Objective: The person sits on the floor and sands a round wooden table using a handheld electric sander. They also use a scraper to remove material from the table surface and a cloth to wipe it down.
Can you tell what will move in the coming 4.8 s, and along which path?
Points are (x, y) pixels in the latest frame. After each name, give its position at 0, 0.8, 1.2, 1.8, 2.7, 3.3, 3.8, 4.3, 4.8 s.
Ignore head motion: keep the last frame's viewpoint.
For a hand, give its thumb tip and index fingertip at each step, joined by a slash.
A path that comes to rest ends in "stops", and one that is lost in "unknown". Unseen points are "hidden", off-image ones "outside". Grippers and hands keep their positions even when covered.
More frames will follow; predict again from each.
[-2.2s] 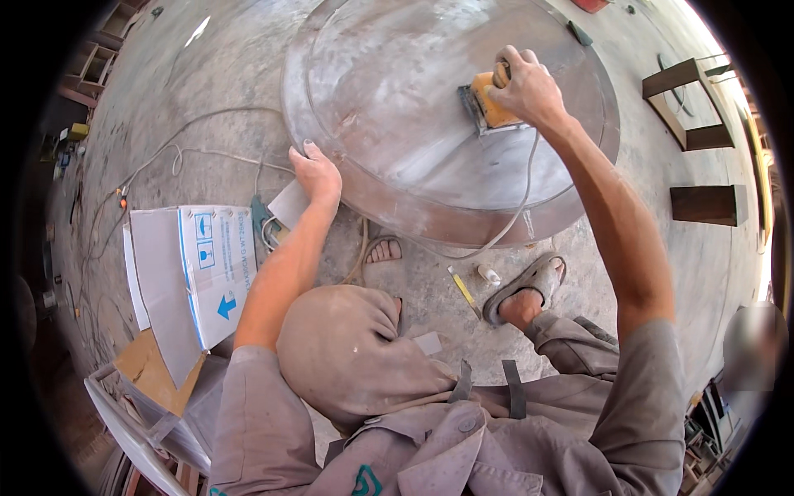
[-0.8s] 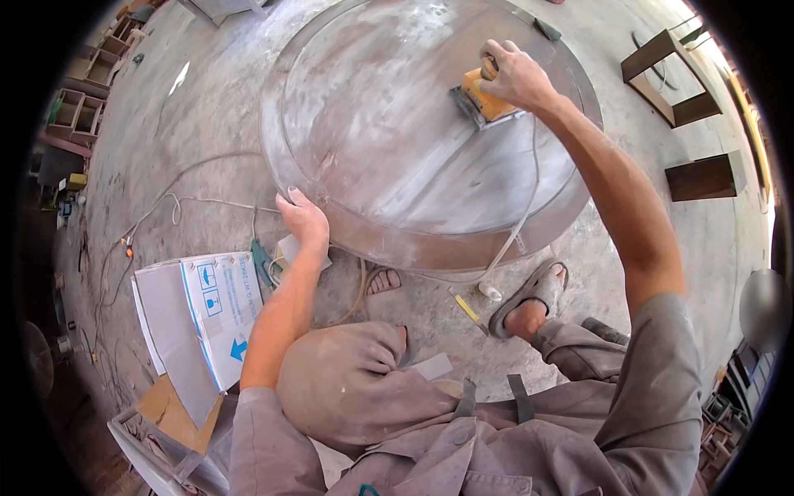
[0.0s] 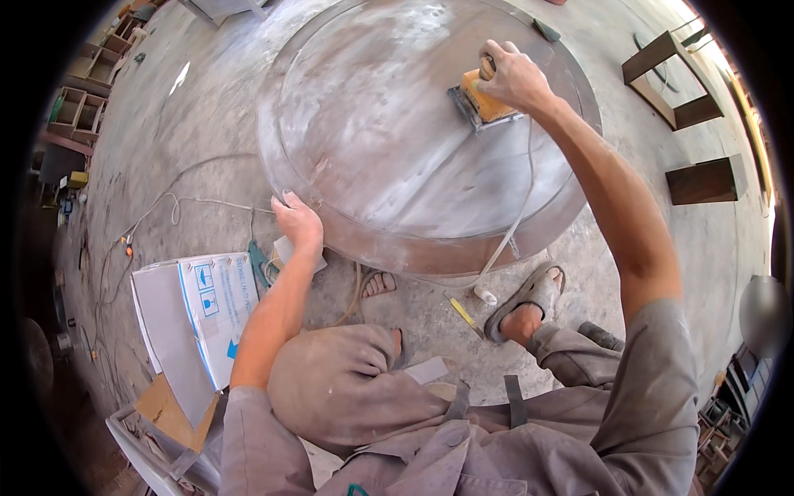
yellow electric sander: (483, 97) (375, 192) (411, 199) (359, 194) (450, 222) (413, 216) (392, 210) (386, 214) (422, 217)
right hand: (481, 78)/(485, 55) (377, 181)/(368, 149) (415, 191)/(407, 161) (359, 183)/(349, 154) (463, 221)/(449, 194) (421, 212)/(405, 191) (399, 204)/(383, 184) (392, 206)/(373, 185) (438, 214)/(418, 193)

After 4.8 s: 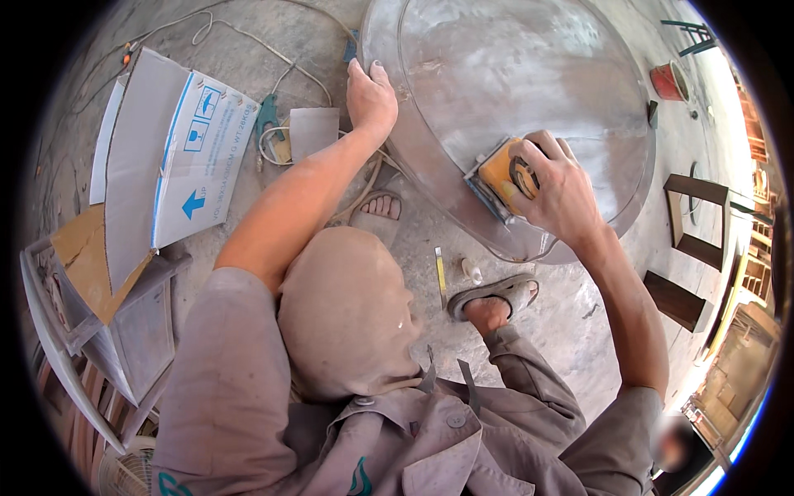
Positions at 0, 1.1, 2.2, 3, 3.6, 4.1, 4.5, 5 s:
yellow electric sander: (504, 177) (571, 136) (552, 113) (571, 111) (572, 118) (590, 121) (567, 114) (594, 126)
left hand: (377, 62)/(353, 59) (369, 64)/(347, 62) (435, 99)/(439, 53) (431, 52)/(430, 17) (410, 61)/(413, 31) (402, 61)/(409, 34) (403, 57)/(412, 34) (407, 56)/(416, 36)
right hand: (518, 185)/(516, 156) (583, 122)/(601, 113) (562, 98)/(578, 85) (588, 96)/(602, 88) (585, 103)/(598, 92) (599, 108)/(613, 95) (578, 100)/(593, 92) (601, 110)/(614, 102)

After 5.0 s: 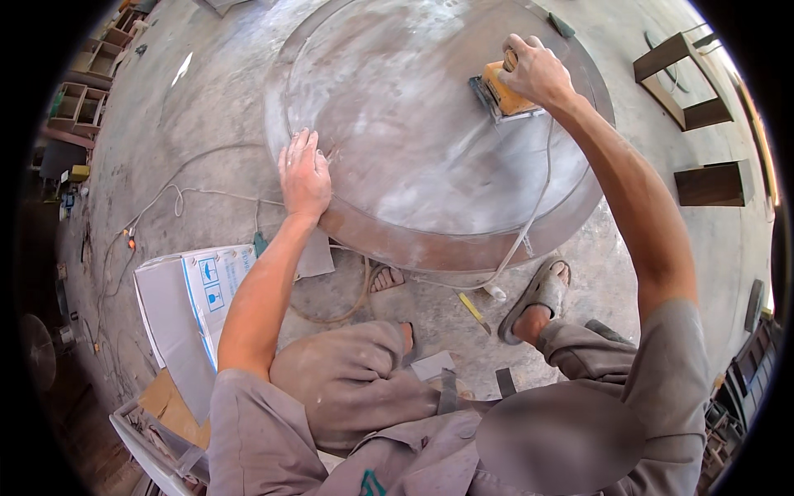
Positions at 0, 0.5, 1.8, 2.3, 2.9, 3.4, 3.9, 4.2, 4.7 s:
yellow electric sander: (505, 91) (430, 148) (414, 167) (533, 83) (522, 106) (504, 190) (605, 149) (576, 189) (586, 177)
right hand: (498, 71)/(504, 52) (429, 125)/(432, 103) (414, 152)/(419, 127) (527, 63)/(534, 47) (516, 89)/(522, 68) (509, 185)/(515, 160) (611, 134)/(619, 120) (584, 178)/(594, 161) (596, 165)/(605, 150)

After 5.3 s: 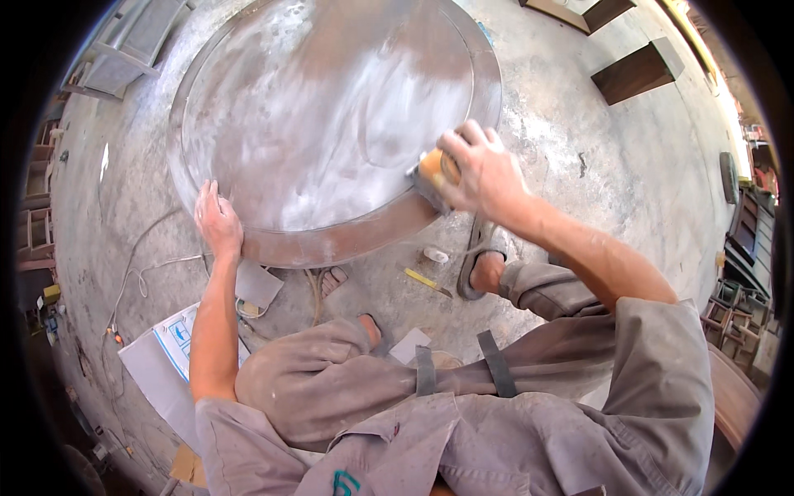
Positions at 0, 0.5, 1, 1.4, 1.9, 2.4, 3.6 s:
yellow electric sander: (437, 175) (497, 107) (486, 147) (453, 192) (441, 204) (445, 201) (461, 192)
right hand: (440, 173)/(449, 148) (505, 99)/(503, 78) (494, 146)/(492, 123) (467, 203)/(461, 176) (456, 211)/(447, 188) (457, 215)/(445, 190) (472, 205)/(463, 181)

